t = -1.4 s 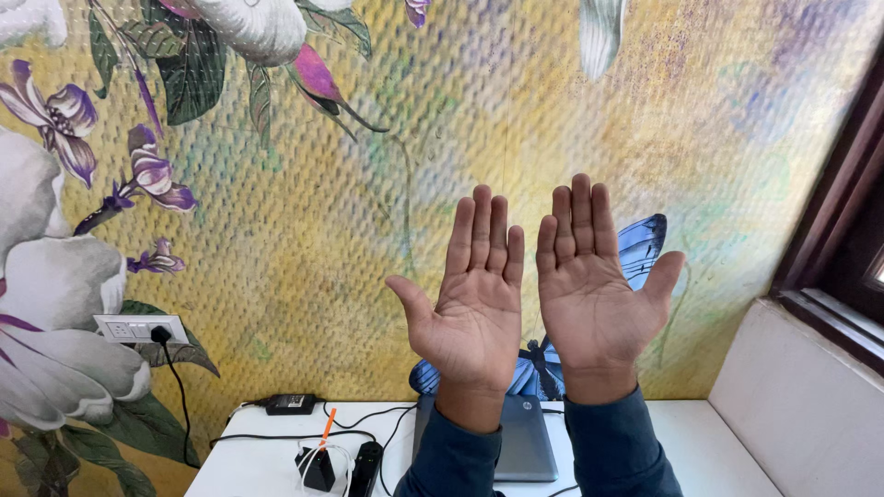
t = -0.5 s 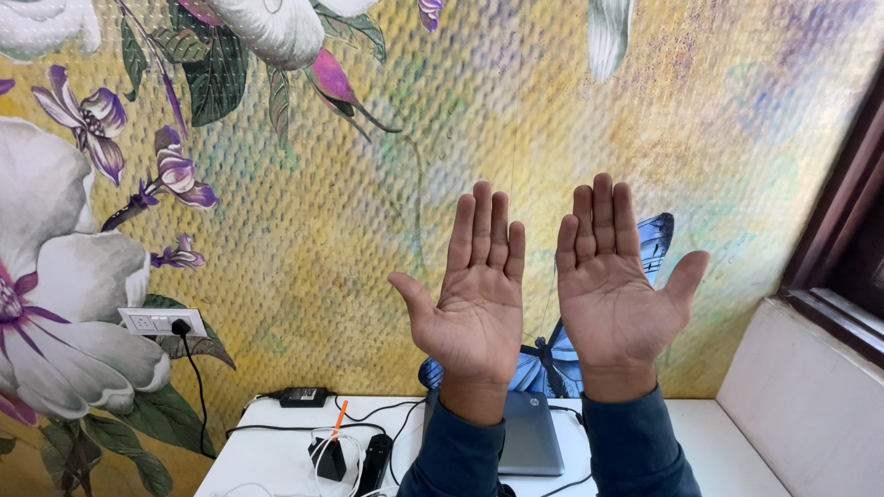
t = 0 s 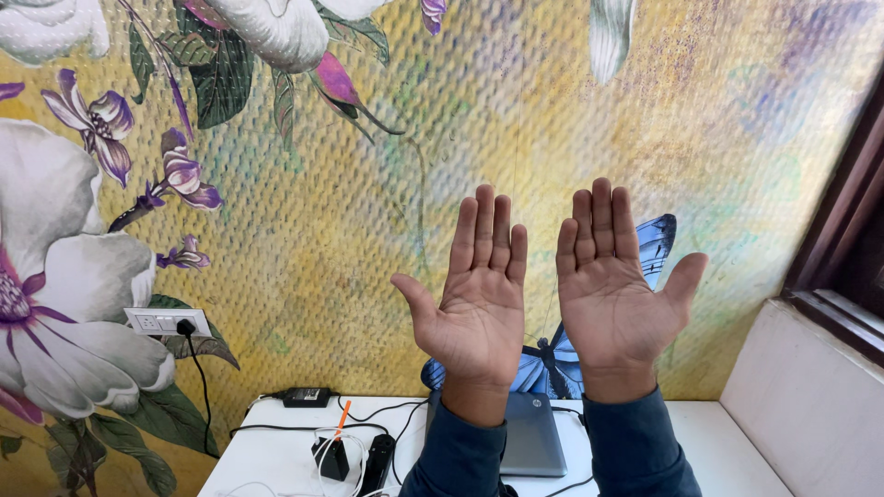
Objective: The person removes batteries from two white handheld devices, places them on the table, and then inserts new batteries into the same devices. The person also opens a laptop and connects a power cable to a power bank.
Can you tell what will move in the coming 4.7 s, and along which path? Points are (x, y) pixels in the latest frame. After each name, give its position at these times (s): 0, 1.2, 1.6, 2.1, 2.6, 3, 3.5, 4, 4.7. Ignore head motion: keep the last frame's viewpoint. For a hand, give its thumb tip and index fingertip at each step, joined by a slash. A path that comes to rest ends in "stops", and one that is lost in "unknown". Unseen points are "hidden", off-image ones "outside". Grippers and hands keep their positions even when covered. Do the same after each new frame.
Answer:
grey HP laptop: (514, 436) (514, 436) (514, 436) (514, 436) (514, 436) (514, 436) (514, 436) (487, 349) (487, 361)
right hand: (712, 255)/(618, 191) (555, 253)/(575, 219) (626, 254)/(601, 207) (614, 270)/(564, 244) (571, 323)/(541, 310) (553, 353)/(531, 346) (535, 391)/(529, 393) (537, 425)/(543, 422) (536, 446)/(560, 432)

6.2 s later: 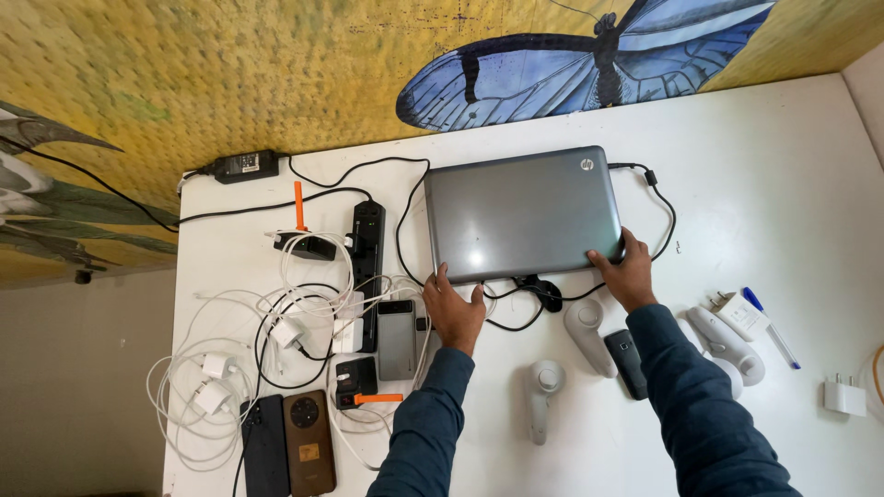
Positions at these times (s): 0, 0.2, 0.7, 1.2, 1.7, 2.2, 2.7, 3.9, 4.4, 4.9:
grey HP laptop: (522, 215) (521, 216) (518, 224) (519, 262) (548, 385) (558, 413) (554, 461) stops
white VR controller: (541, 396) (541, 396) (541, 396) (541, 396) (541, 396) (541, 396) (541, 396) (547, 443) (540, 429) (541, 421)
left hand: (481, 288)/(442, 266) (483, 291)/(441, 267) (478, 292)/(441, 271) (475, 297)/(438, 283) (481, 357)/(443, 342) (483, 352)/(440, 328) (549, 391)/(520, 357) (523, 349)/(517, 342) (524, 367)/(525, 354) (548, 384)/(534, 350)
right hand: (590, 255)/(622, 229) (588, 256)/(622, 230) (589, 260)/(622, 235) (589, 272)/(625, 249) (601, 338)/(627, 317) (601, 319)/(634, 304) (581, 334)/(592, 319) (551, 370)/(558, 347) (537, 371)/(544, 341) (543, 350)/(562, 309)

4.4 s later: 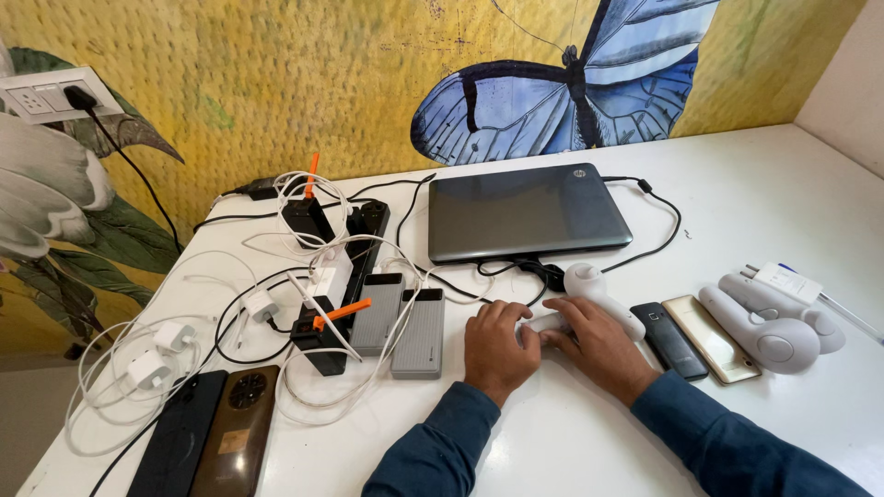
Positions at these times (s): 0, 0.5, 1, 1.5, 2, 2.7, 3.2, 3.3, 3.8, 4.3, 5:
white VR controller: (536, 326) (540, 326) (545, 320) (536, 311) (531, 306) (534, 302) (533, 300) (532, 299) (533, 292) (530, 292) (509, 290)
left hand: (525, 329)/(526, 317) (556, 347)/(534, 297) (556, 345)/(533, 296) (555, 350)/(528, 292) (550, 336)/(520, 272) (550, 335)/(515, 273) (545, 329)/(512, 271) (544, 329)/(510, 271) (540, 326)/(507, 270) (541, 325)/(504, 270) (528, 315)/(486, 266)
right hand: (542, 337)/(547, 303) (548, 317)/(566, 278) (543, 319)/(562, 276) (541, 310)/(546, 273) (547, 284)/(544, 262) (545, 279)/(549, 261) (545, 276)/(546, 263) (544, 277)/(544, 263) (527, 291)/(545, 262) (530, 290)/(547, 262) (544, 297)/(558, 277)

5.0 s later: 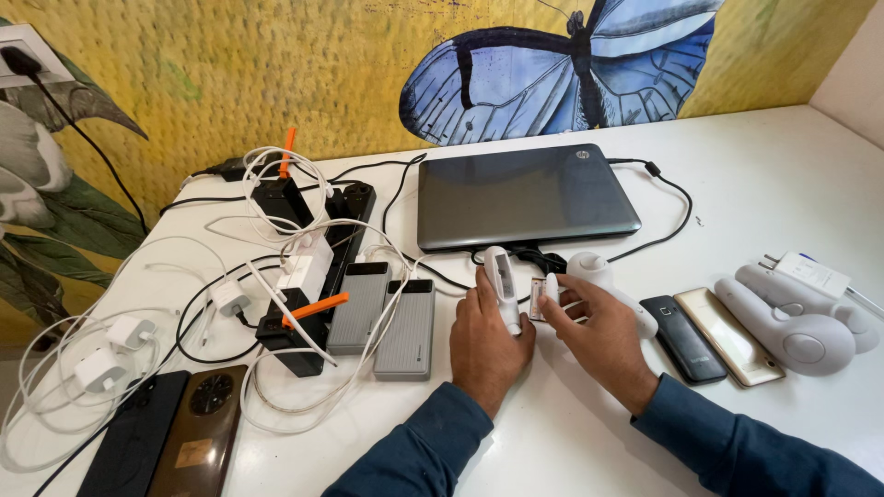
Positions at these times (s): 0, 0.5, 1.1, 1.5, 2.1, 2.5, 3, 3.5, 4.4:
white VR controller: (504, 291) (499, 293) (498, 293) (493, 290) (545, 301) (610, 268) (733, 230) (730, 230) (722, 221)
battery holder with silver batteries: (544, 297) (554, 328) (551, 335) (560, 340) stops
left hand: (526, 322)/(478, 268) (522, 319)/(470, 272) (521, 321)/(471, 273) (523, 307)/(487, 267) (545, 312)/(517, 277) (575, 293)/(565, 263) (547, 295)/(545, 261) (537, 295)/(538, 263) (539, 288)/(539, 265)
right hand: (543, 302)/(559, 279) (552, 326)/(567, 311) (552, 325)/(574, 302) (530, 361)/(536, 306) (530, 361)/(555, 291) (579, 310)/(620, 257) (699, 251)/(746, 224) (699, 249)/(738, 229) (645, 255)/(664, 235)

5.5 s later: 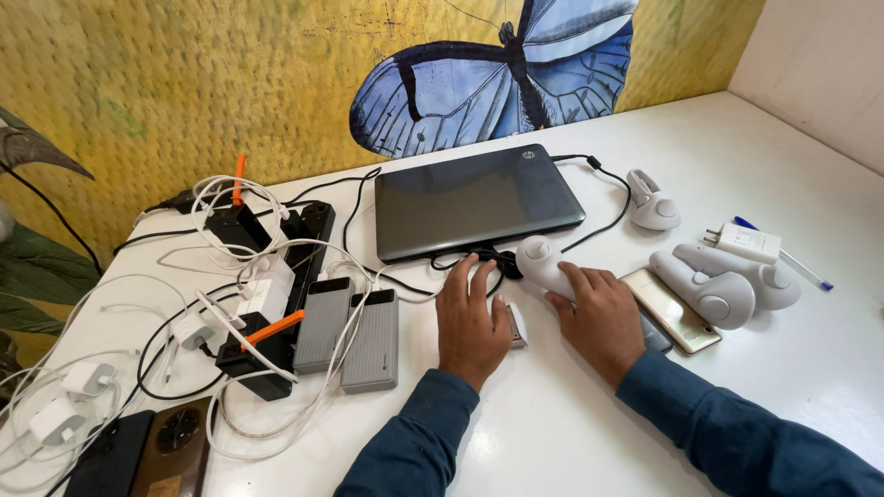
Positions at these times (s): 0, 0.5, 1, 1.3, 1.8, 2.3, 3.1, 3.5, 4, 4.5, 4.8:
white VR controller: (548, 272) (513, 303) (467, 289) (487, 305) (493, 310) (500, 310) (497, 311) (490, 310) (477, 297) stops
battery holder with silver batteries: (515, 326) (515, 326) (513, 319) (546, 304) (562, 276) stops
battery holder with red batteries: hidden hidden hidden hidden hidden hidden hidden (511, 309) (531, 296) (532, 306) (530, 306)
left hand: (498, 298)/(490, 263) (497, 325)/(515, 277) (465, 314)/(433, 283) (493, 329)/(463, 300) (486, 340)/(478, 305) (487, 337)/(484, 308) (492, 334)/(488, 297) (491, 333)/(486, 296) (481, 315)/(464, 288) stops
right hand: (551, 297)/(562, 264) (527, 327)/(520, 285) (498, 343)/(508, 280) (535, 321)/(536, 282) (523, 310)/(526, 279) (529, 310)/(524, 286) (520, 323)/(511, 292) (519, 322)/(510, 294) (524, 311)/(533, 284) (518, 319)/(529, 294) (540, 323)/(526, 290)

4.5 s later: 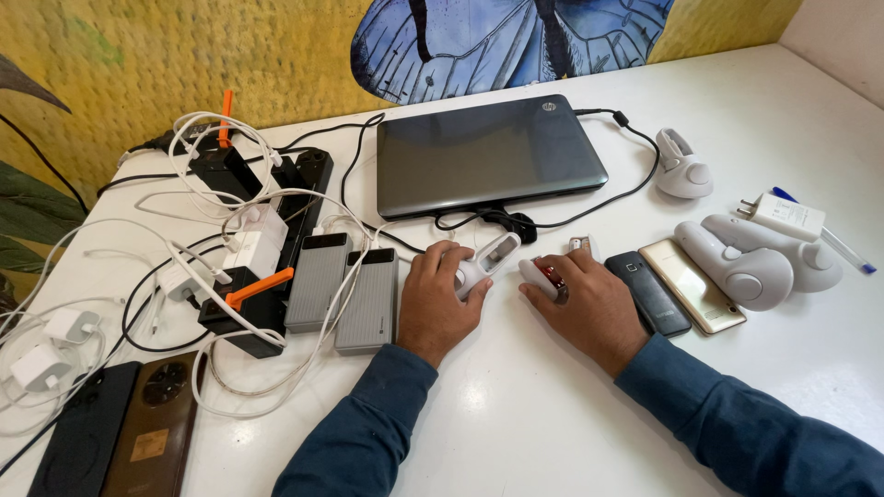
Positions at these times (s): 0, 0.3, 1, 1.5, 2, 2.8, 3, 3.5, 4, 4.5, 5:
white VR controller: (485, 264) (483, 264) (485, 265) (491, 266) (492, 274) (636, 171) (639, 166) (639, 172) stops
left hand: (489, 285)/(469, 255) (488, 285)/(469, 256) (490, 287)/(470, 256) (492, 289)/(474, 260) (501, 294)/(482, 270) (508, 294)/(491, 232) (510, 295)/(493, 234) (509, 288)/(492, 232) (507, 284)/(486, 231) (511, 288)/(496, 237) (514, 291)/(502, 241)
right hand: (527, 290)/(541, 264) (552, 296)/(539, 259) (564, 281)/(571, 242) (582, 282)/(570, 240) (520, 298)/(520, 244) (635, 197)/(663, 193) (632, 190)/(658, 194) (624, 192)/(653, 204) (626, 206)/(667, 205) (628, 245)/(651, 240) (697, 251)/(711, 238)

